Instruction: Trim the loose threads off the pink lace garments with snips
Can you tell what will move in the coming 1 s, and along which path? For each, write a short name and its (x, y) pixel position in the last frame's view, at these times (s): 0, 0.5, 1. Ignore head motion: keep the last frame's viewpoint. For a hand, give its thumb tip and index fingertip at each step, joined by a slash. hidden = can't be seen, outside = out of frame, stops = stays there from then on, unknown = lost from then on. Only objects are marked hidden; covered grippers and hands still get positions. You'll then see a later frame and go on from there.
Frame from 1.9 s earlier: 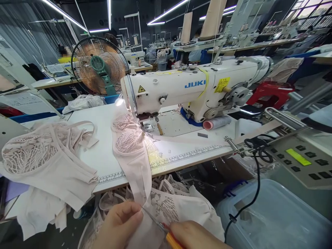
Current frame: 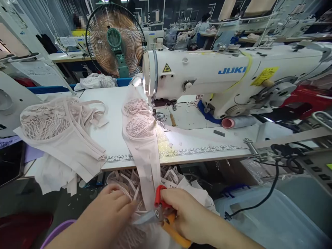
scissors with red and orange handles: (162, 215) (176, 212) (195, 180)
pink lace garment: (143, 237) (145, 219) (173, 205)
left hand: (128, 209)/(140, 208) (117, 201)/(129, 186) (158, 193)/(165, 165)
right hand: (168, 221)/(165, 216) (161, 209)/(169, 216) (174, 193)/(182, 188)

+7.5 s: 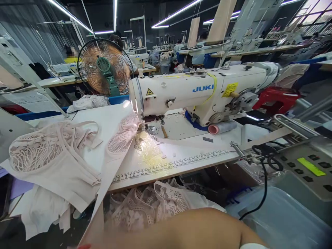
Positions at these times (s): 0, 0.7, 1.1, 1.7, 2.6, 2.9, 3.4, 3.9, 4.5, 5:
scissors with red and orange handles: hidden (145, 196) (135, 193) (130, 193) (155, 216) (152, 214) (158, 209) (196, 225) (191, 224) (174, 234)
pink lace garment: hidden (161, 230) (162, 226) (162, 225) (139, 228) (135, 227) (141, 232) (171, 247) outside outside

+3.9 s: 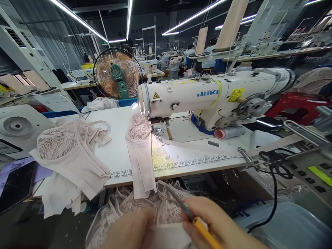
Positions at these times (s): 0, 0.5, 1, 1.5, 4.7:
scissors with red and orange handles: (193, 218) (189, 218) (173, 226) (189, 202) (175, 200)
pink lace garment: (169, 237) (163, 244) (144, 241) (159, 224) (153, 219)
left hand: (144, 227)/(145, 231) (145, 231)/(149, 241) (114, 217)/(131, 214) (152, 210)/(155, 180) (152, 202)/(141, 212)
right hand: (185, 221)/(192, 229) (188, 215)/(178, 208) (178, 239)/(179, 231) (171, 213)/(173, 208) (174, 217)/(183, 218)

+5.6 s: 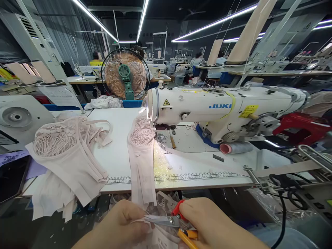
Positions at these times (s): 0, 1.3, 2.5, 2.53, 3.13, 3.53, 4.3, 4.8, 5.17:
scissors with red and orange handles: (176, 222) (178, 212) (173, 216) (173, 216) (177, 218) (178, 222) (179, 223) (172, 217) (162, 217)
pink lace garment: (158, 237) (156, 235) (150, 237) (150, 237) (152, 234) (153, 235) (153, 236) (148, 230) (144, 227)
left hand: (154, 225)/(140, 241) (154, 218)/(155, 228) (153, 221)/(148, 224) (154, 222)/(149, 227) (151, 215)/(144, 226) (148, 217)/(140, 226) (155, 223)/(144, 229) (152, 213)/(145, 224) (140, 210)/(140, 211)
right hand: (176, 248)/(188, 230) (173, 239)/(188, 225) (156, 229)/(160, 225) (156, 229)/(160, 225) (181, 247)/(186, 228) (183, 242)/(188, 230) (175, 241)/(189, 236) (158, 233)/(165, 220) (150, 229)/(160, 222)

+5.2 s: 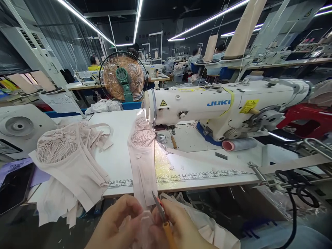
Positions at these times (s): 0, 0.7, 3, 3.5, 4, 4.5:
scissors with red and orange handles: (164, 220) (166, 222) outside outside (238, 247) (160, 225)
pink lace garment: (146, 232) (148, 234) outside outside outside outside
left hand: (141, 214)/(142, 215) (144, 216)/(139, 229) unknown
right hand: (153, 233)/(162, 225) (150, 228)/(159, 229) outside outside outside (160, 238)/(162, 234)

